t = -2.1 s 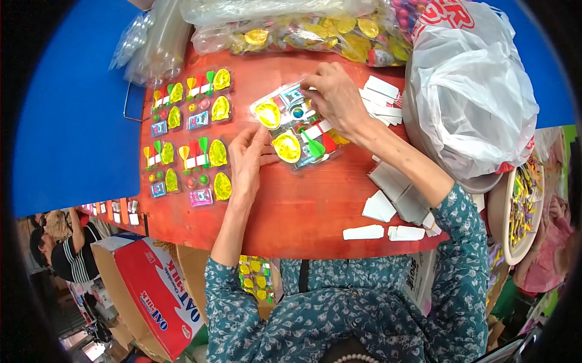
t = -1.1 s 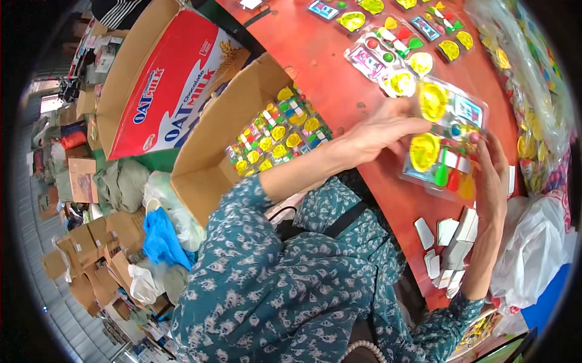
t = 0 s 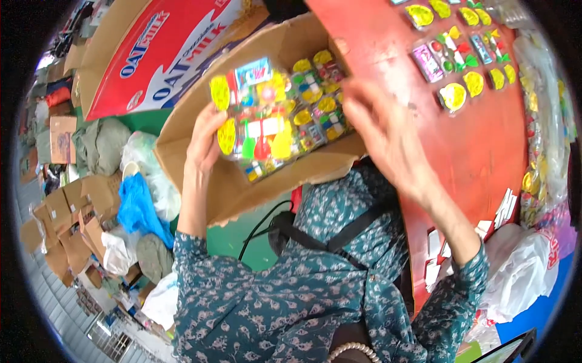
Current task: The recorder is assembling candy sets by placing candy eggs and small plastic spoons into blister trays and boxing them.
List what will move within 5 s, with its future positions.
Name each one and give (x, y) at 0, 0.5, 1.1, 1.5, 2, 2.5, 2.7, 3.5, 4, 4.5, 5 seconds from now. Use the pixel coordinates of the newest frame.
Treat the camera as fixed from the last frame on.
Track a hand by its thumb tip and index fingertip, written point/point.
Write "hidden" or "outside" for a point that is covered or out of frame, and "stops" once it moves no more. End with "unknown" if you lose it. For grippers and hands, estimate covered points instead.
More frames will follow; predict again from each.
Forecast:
stacked filled candy blister trays: (255, 111) (290, 94) (308, 71) (316, 69) (321, 65) (312, 65) (320, 67) stops
filled blister tray with pink packet: (447, 68) (447, 68) (447, 68) (447, 68) (447, 68) (447, 68) (447, 68) (447, 68) (447, 68) (454, 74) (449, 81)
filled blister tray with blue packet: (494, 56) (494, 56) (494, 56) (494, 56) (494, 56) (494, 56) (494, 56) (494, 56) (494, 56) (486, 57) (486, 82)
left hand: (227, 112)/(236, 92) (283, 103)/(288, 93) (305, 85)/(309, 75) (310, 75)/(312, 70) (315, 71)/(308, 64) (298, 96)/(291, 98) (311, 94)/(307, 98) (285, 91)/(284, 94) (349, 31)/(351, 29) (400, 58)/(402, 53) (394, 68)/(397, 62)
right hand: (353, 107)/(352, 90) (380, 160)/(366, 134) (376, 167)/(365, 144) (377, 166)/(365, 143) (380, 168)/(369, 144) (379, 166)/(365, 144) (382, 165)/(370, 144) (364, 168)/(355, 148) (483, 104)/(486, 93) (504, 47)/(498, 30) (499, 68)/(492, 57)

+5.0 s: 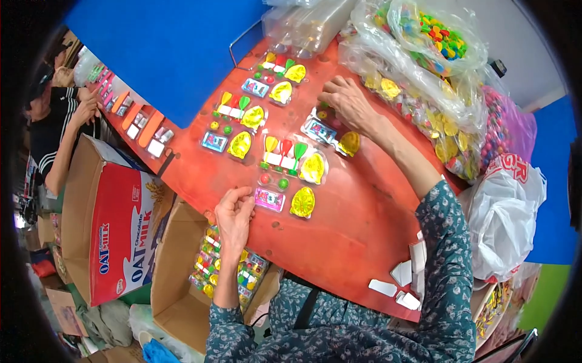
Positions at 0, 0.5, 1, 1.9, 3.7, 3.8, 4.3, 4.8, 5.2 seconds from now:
filled blister tray with pink packet: (288, 177) (290, 181) (289, 182) (306, 200) (220, 267) (218, 268) hidden hidden hidden
filled blister tray with blue packet: (335, 125) (355, 145) (374, 166) (314, 181) (221, 261) (219, 263) (219, 255) stops
left hand: (252, 199)/(252, 191) (249, 200)/(252, 195) (256, 204)/(258, 200) (272, 204)/(275, 199) (208, 265)/(209, 258) (207, 265)/(207, 258) (203, 256)/(202, 253) (213, 267)/(216, 270) (205, 260)/(209, 264)
right hand: (333, 104)/(323, 101) (346, 113)/(345, 111) (390, 147)/(394, 152) (345, 167)/(348, 176) (279, 238)/(261, 228) (278, 239)/(260, 228) (274, 236)/(259, 228) stops

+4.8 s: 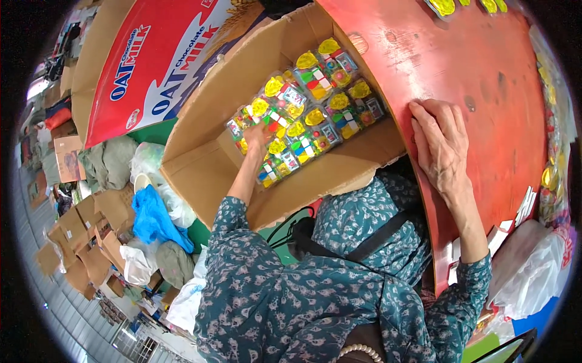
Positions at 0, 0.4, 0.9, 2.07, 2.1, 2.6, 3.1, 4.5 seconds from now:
filled blister tray with blue packet: outside outside outside outside outside outside outside (503, 76)
filled blister tray with blue packet: (442, 6) (442, 6) (442, 6) (442, 6) (442, 6) (442, 6) (442, 6) outside
left hand: (260, 120)/(262, 124) (255, 108)/(257, 115) (254, 108)/(254, 117) (321, 99)/(312, 73) (320, 97)/(311, 71) (322, 98)/(326, 75) (308, 49)/(309, 37) unknown
right hand: (419, 124)/(416, 105) (419, 121)/(414, 104) (418, 121)/(414, 104) (413, 126)/(411, 109) (413, 125)/(411, 108) (407, 141)/(406, 116) (401, 136)/(400, 112) (502, 35)/(503, 29)

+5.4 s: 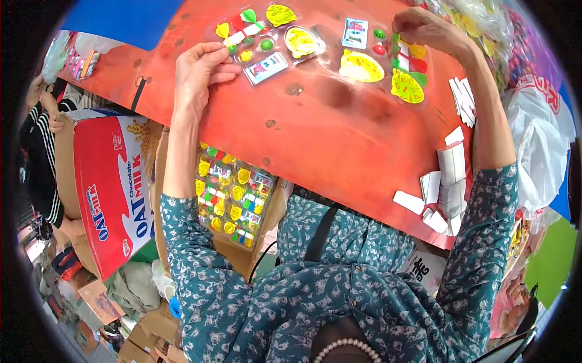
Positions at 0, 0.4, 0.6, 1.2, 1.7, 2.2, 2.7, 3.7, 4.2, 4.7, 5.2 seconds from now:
filled blister tray with blue packet: (384, 59) (367, 64) (367, 68) (275, 39) (261, 44) (263, 56) (188, 129) (208, 226) (217, 223) (215, 223) (217, 214)
filled blister tray with blue packet: (268, 44) (270, 46) (274, 46) (259, 66) (261, 54) (264, 63) (199, 127) (213, 227) (222, 224) (220, 224) hidden
left hand: (220, 48)/(219, 46) (241, 23)/(237, 13) (248, 23)/(246, 11) (180, 50)/(188, 51) (228, 54)/(228, 54) (224, 65)/(218, 63) (154, 144)/(154, 129) (198, 234)/(194, 222) (205, 227)/(202, 216) (204, 223)/(203, 213) (207, 216)/(194, 221)
right hand: (403, 36)/(403, 36) (398, 43)/(398, 41) (396, 45)/(396, 43) (318, 10)/(327, 17) (297, 17)/(311, 27) (293, 33)/(294, 49) (222, 100)/(230, 88) (248, 138)/(226, 130) (244, 134)/(225, 129) (249, 131)/(225, 127) (251, 129)/(227, 126)

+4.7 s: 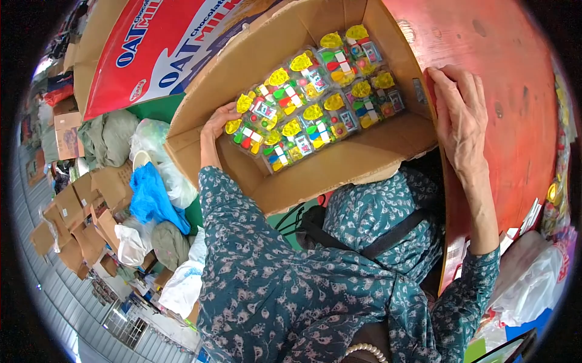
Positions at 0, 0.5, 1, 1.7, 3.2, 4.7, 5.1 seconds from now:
filled blister tray with blue packet: (254, 123) (260, 114) (251, 113) (254, 110) hidden hidden hidden
empty clear blister tray: hidden hidden hidden hidden hidden (571, 198) (543, 198)
left hand: (242, 115)/(246, 104) (247, 109)/(228, 104) (231, 110)/(235, 117) (225, 102)/(235, 103) (554, 131)/(559, 126) (548, 179)/(555, 107) (530, 124)/(539, 153)
right hand: (443, 94)/(435, 68) (445, 94)/(437, 69) (441, 91)/(435, 68) (440, 89)/(435, 68) (550, 284)/(551, 277) (551, 224)/(555, 230) (512, 206)/(524, 194)

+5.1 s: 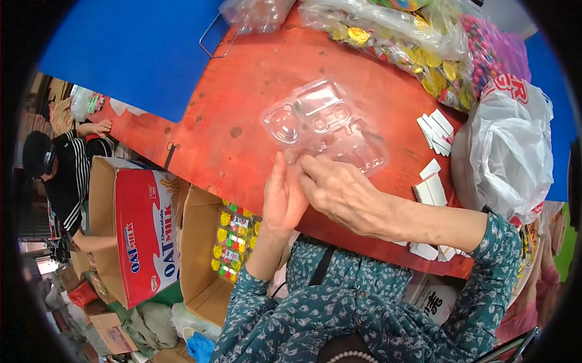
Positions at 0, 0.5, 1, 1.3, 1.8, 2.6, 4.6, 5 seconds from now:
empty clear blister tray: (305, 113) (301, 159) (330, 163) (323, 165) (291, 144) (203, 112) (256, 46) hidden
empty clear blister tray: (350, 147) (344, 142) (341, 138) (330, 135) (301, 124) (269, 90) (302, 56) hidden
stack of empty clear blister trays: hidden hidden hidden hidden hidden hidden outside (259, 76)
left hand: (270, 154)/(302, 145) (301, 179)/(295, 142) (324, 197)/(320, 150) (305, 192)/(311, 152) (273, 177)/(274, 156) (189, 140)/(190, 140) outside (214, 76)/(208, 53)
right hand: (322, 196)/(312, 183) (338, 182)/(329, 167) (313, 180)/(316, 180) (307, 174)/(310, 185) (281, 178)/(289, 180) (279, 132)/(282, 127) (302, 23)/(310, 10) (279, 78)/(273, 67)

